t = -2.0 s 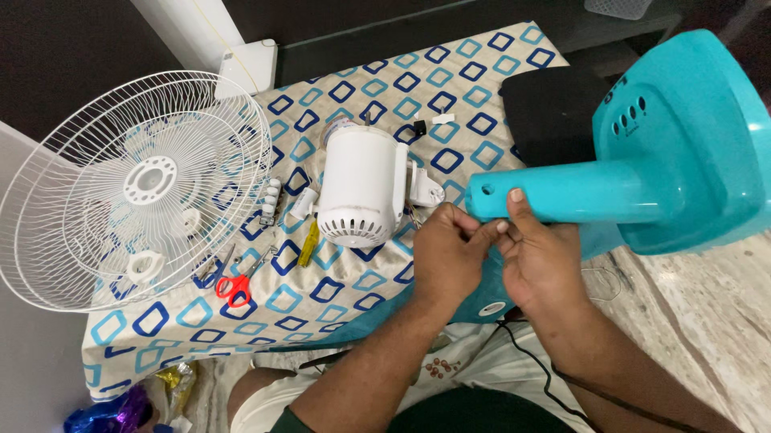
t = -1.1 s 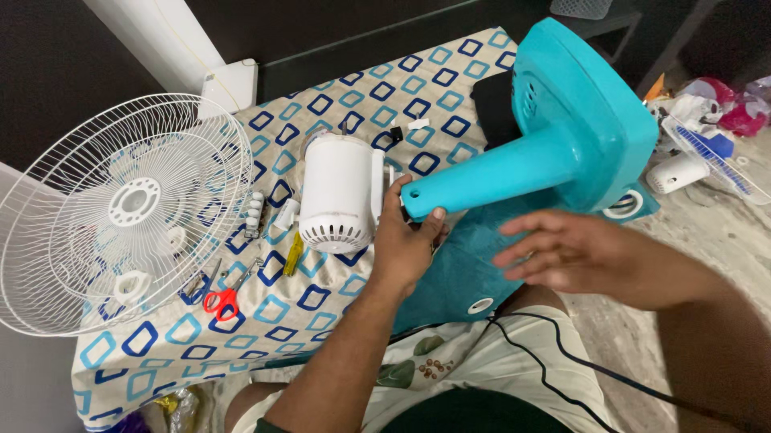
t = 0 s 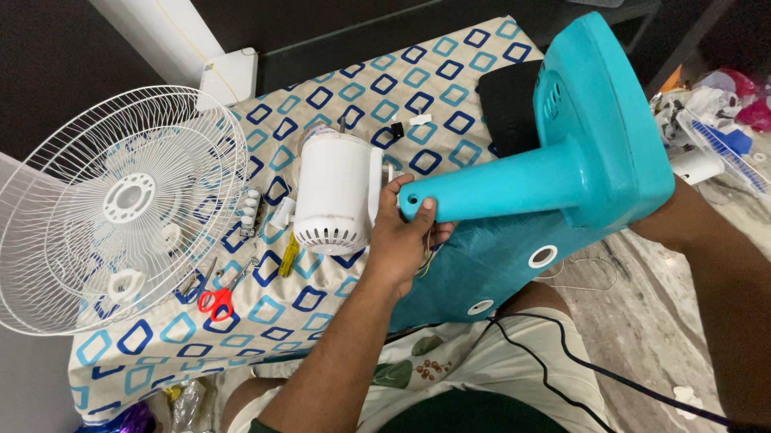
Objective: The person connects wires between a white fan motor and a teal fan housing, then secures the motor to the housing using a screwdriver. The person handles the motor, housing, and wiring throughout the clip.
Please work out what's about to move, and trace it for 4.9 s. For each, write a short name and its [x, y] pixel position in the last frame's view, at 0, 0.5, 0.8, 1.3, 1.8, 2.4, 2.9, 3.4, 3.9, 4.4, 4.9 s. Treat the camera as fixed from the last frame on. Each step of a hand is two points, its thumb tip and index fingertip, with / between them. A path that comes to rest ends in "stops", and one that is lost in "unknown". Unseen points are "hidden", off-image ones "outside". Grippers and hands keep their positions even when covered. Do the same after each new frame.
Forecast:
teal fan housing: [572, 160] [580, 165] [580, 165] [581, 164] [585, 167] [585, 168] [577, 165] [582, 163] [599, 157] [602, 164] [614, 166]
thin colored motor wires: [426, 260] [426, 259] hidden hidden hidden hidden hidden [442, 235] [424, 225] [420, 222] [420, 218]
left hand: [432, 198]/[413, 180] [435, 202]/[418, 180] [435, 200]/[418, 177] [439, 201]/[412, 174] [426, 189]/[412, 164] [428, 198]/[421, 172] [427, 206]/[422, 183] [425, 213]/[420, 183] [432, 246]/[437, 240] [433, 223]/[436, 226] [415, 219]/[424, 222]
right hand: [598, 194]/[589, 174] [588, 179]/[577, 164] [637, 171]/[625, 158] [658, 188]/[660, 182] [600, 214]/[604, 169] [626, 231]/[631, 187] [698, 129]/[711, 118] [461, 221]/[454, 232] [494, 185]/[477, 202] [493, 194]/[479, 204] [504, 194]/[490, 203]

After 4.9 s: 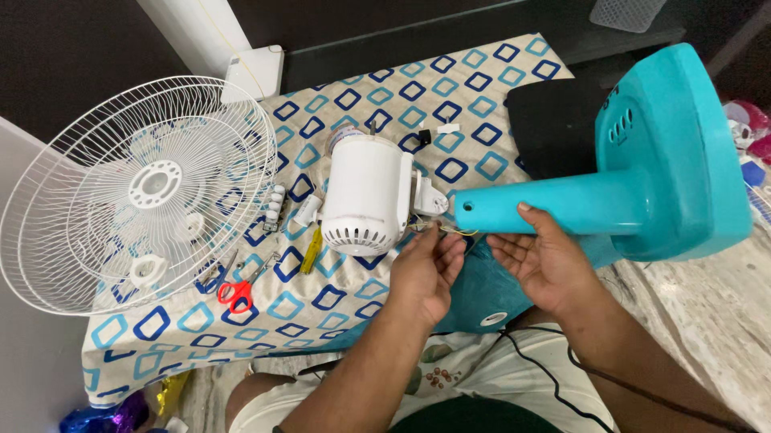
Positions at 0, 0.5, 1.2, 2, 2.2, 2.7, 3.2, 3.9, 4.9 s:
teal fan housing: [638, 189] [628, 193] [615, 190] [617, 175] [616, 176] [621, 179] [630, 179] [609, 168] [605, 164]
thin colored motor wires: [438, 226] [422, 221] [419, 217] [420, 218] [409, 202] stops
left hand: [432, 227]/[441, 230] [435, 222]/[441, 225] [425, 219]/[433, 221] [440, 224]/[445, 227] [471, 242]/[464, 250] [419, 186]/[401, 141] [388, 176]/[397, 127] [409, 167]/[403, 158] [405, 159]/[403, 167]
right hand: [524, 208]/[508, 216] [511, 209]/[495, 216] [500, 207]/[486, 217] [504, 198]/[492, 206] [504, 200]/[491, 206] [508, 198]/[496, 210] [519, 188]/[505, 201] [504, 188]/[487, 199] [497, 187]/[482, 194]

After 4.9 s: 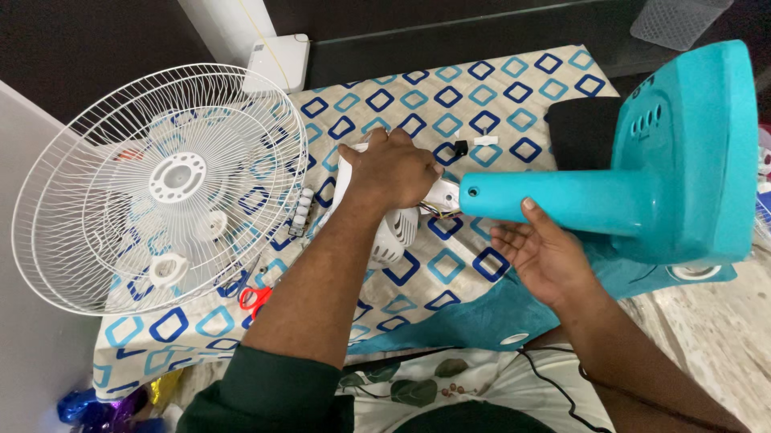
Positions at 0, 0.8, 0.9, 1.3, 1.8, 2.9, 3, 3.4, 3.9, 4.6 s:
teal fan housing: [648, 190] [642, 180] [642, 179] [636, 179] [635, 174] [642, 162] [638, 161] [623, 169] [618, 176] [623, 172]
left hand: [437, 169]/[432, 176] [440, 189]/[442, 171] [440, 207]/[439, 170] [429, 227]/[437, 170] [435, 221]/[438, 167] [434, 225]/[445, 168] [433, 230]/[447, 167] [436, 236]/[452, 171] [440, 236]/[455, 179] [426, 180]/[433, 151]
right hand: [529, 204]/[511, 208] [525, 187]/[509, 199] [525, 185]/[508, 197] [520, 185]/[503, 197] [525, 181]/[510, 194] [509, 189]/[519, 176] [507, 191]/[521, 179] [503, 193]/[505, 182] [505, 198]/[488, 194] [478, 212]/[457, 221]

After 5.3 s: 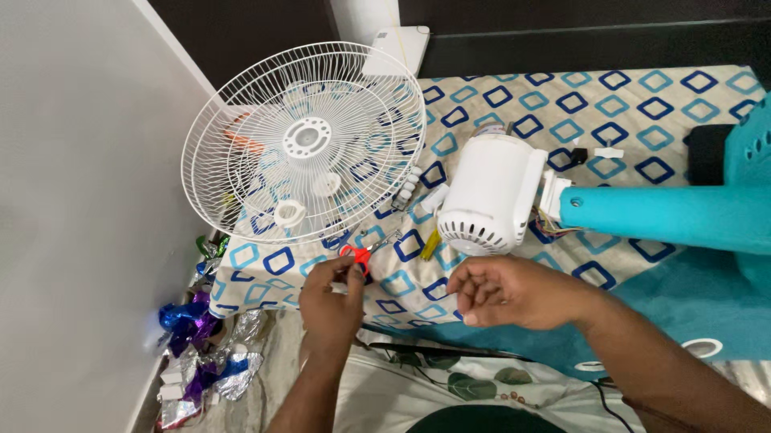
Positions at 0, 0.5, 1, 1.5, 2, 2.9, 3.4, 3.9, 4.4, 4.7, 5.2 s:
teal fan housing: [711, 210] [711, 210] [711, 210] [711, 210] [711, 210] [711, 210] [711, 210] [711, 210] [711, 210] outside outside
long metal bolt: hidden hidden hidden hidden [328, 256] [581, 240] [599, 185] [566, 189] [563, 192] [567, 196] [570, 202]
left hand: [358, 266]/[352, 257] [329, 245]/[324, 247] [334, 243]/[328, 245] [340, 241]/[334, 244] [327, 265]/[325, 260] [553, 257]/[562, 256] [550, 262]/[558, 232] [547, 264]/[552, 230] [548, 255]/[549, 222] [553, 255]/[560, 223] [555, 250]/[558, 221]
right hand: [468, 322]/[452, 297] [379, 260]/[365, 235] [386, 248]/[370, 241] [388, 244]/[378, 239] [384, 262]/[378, 265] [565, 250]/[557, 241] [588, 199]/[600, 190] [578, 226]/[566, 206] [567, 218]/[562, 203] [568, 232]/[564, 210] [592, 232]/[586, 205]

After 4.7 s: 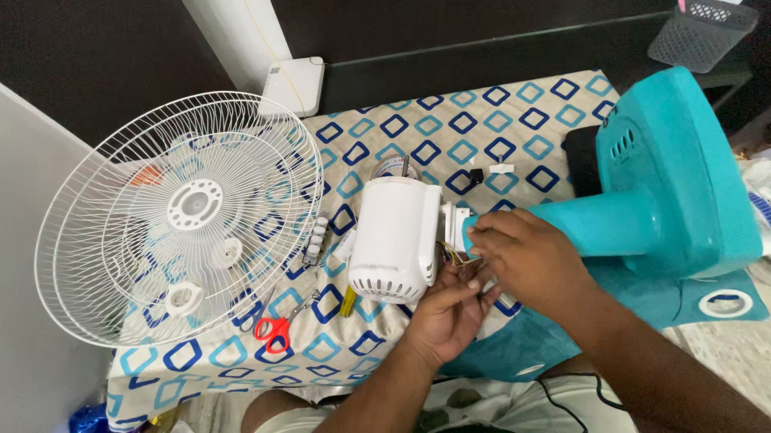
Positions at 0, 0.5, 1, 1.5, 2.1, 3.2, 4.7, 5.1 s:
teal fan housing: [644, 207] [646, 216] [621, 190] [621, 190] [621, 190] [632, 195] [636, 219] [636, 219]
yellow screwdriver: [348, 301] [348, 301] [348, 301] [348, 301] [348, 301] [351, 297] [437, 352] [553, 288]
left hand: [473, 286]/[475, 250] [475, 278]/[473, 247] [477, 281]/[473, 243] [489, 297]/[485, 271] [438, 311]/[450, 317] [364, 317]/[361, 310] [428, 367]/[426, 360] [462, 284]/[473, 287]
right hand: [483, 259]/[474, 239] [504, 255]/[492, 232] [518, 304]/[519, 283] [519, 304]/[524, 291] [467, 320]/[452, 298] [508, 254]/[496, 202] [469, 350]/[445, 334] [556, 298]/[557, 277]

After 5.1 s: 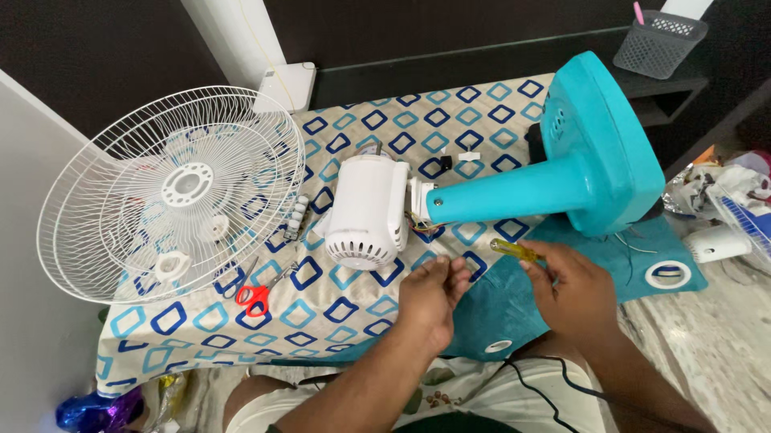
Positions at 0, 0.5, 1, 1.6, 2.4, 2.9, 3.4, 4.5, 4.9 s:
yellow screwdriver: [518, 251] [516, 262] [518, 212] [461, 151] [446, 159] [443, 165] [446, 170] stops
left hand: [442, 260]/[452, 262] [443, 228]/[442, 218] [449, 243]/[448, 220] [450, 235]/[452, 218] [447, 228]/[452, 218] stops
right hand: [523, 264]/[523, 244] [516, 273]/[518, 251] [509, 237]/[509, 221] [448, 175]/[466, 116] [439, 180]/[446, 126] [433, 167]/[439, 139] [433, 163]/[442, 142] [437, 162]/[441, 149] [436, 159]/[445, 143]

